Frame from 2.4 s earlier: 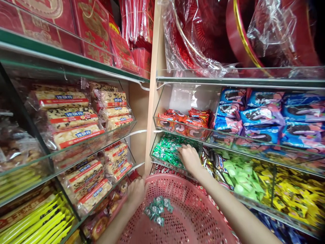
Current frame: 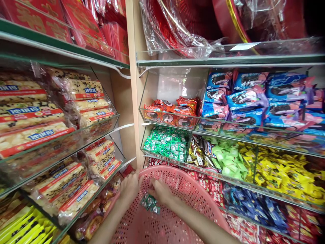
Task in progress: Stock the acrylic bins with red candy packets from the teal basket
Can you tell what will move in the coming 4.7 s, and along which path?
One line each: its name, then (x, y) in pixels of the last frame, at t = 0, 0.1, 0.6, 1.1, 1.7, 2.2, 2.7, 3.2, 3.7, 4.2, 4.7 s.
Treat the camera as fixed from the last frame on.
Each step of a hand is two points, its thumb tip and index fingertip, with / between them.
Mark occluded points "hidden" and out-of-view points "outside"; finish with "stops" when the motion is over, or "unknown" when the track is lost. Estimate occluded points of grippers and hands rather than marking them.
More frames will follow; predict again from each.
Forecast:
pink perforated plastic basket: (165, 211) (165, 210) (168, 206) (167, 206) (167, 209) (166, 212) (166, 213) (168, 208) (171, 204) (171, 204) (170, 211)
small handful of green wrapped candies: hidden hidden hidden (165, 140) (168, 142) (160, 187) (160, 196) hidden hidden hidden hidden
small handful of green wrapped candies: hidden hidden hidden hidden hidden hidden hidden hidden hidden (166, 136) (158, 163)
right hand: (150, 191)/(150, 187) (148, 186)/(149, 186) (160, 141)/(167, 141) (163, 143)/(167, 143) (164, 142)/(168, 144) (160, 192)/(161, 190) (162, 201)/(162, 196) (159, 192)/(161, 191) (168, 140)/(166, 141) (168, 139)/(166, 139) (160, 165)/(159, 164)

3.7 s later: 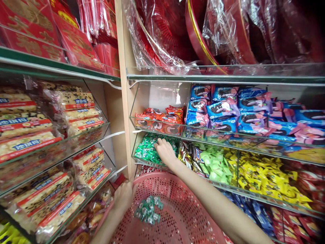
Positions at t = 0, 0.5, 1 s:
pink perforated plastic basket: (162, 213) (163, 214) (161, 221)
small handful of green wrapped candies: hidden (158, 143) (149, 170)
right hand: (159, 147)/(157, 148) (160, 146)/(157, 146) (150, 172)/(149, 171)

